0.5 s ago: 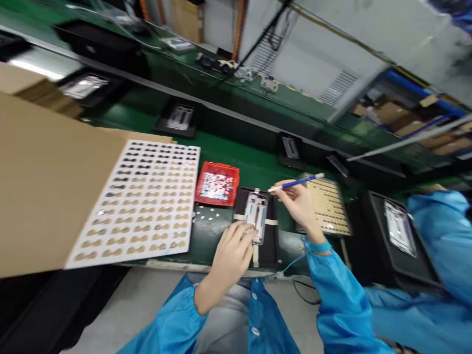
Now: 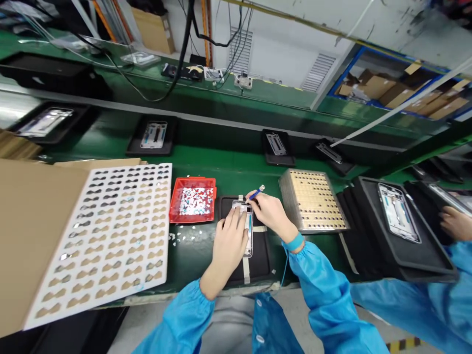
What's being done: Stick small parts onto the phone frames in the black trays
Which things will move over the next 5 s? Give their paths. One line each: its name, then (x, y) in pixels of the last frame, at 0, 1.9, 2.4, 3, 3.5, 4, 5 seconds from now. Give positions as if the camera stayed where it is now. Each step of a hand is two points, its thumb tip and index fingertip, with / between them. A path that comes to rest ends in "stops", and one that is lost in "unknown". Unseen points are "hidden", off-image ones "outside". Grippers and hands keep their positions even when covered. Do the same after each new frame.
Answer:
blue pen-like tool: (256, 194) (273, 203) (266, 195) (264, 193) (258, 203) (251, 195) (254, 250)
plain black tray with phone frame: (153, 136) (153, 136) (153, 136) (153, 136) (153, 136) (153, 136) (198, 141)
right hand: (249, 199)/(244, 198) (257, 210)/(260, 206) (252, 199)/(254, 196) (250, 199)/(249, 195) (251, 203)/(247, 202) (248, 200)/(245, 196) (238, 254)/(236, 258)

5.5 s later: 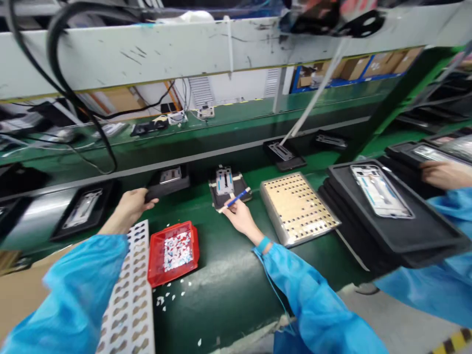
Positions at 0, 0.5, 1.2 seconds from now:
blue pen-like tool: (235, 200) (304, 182) (279, 230)
taped black tray with phone frame: (229, 189) (229, 168) (229, 168)
plain black tray with phone frame: (183, 211) (211, 254) (235, 282)
right hand: (220, 206)/(226, 204) (276, 195)/(278, 194) (256, 249)/(257, 240)

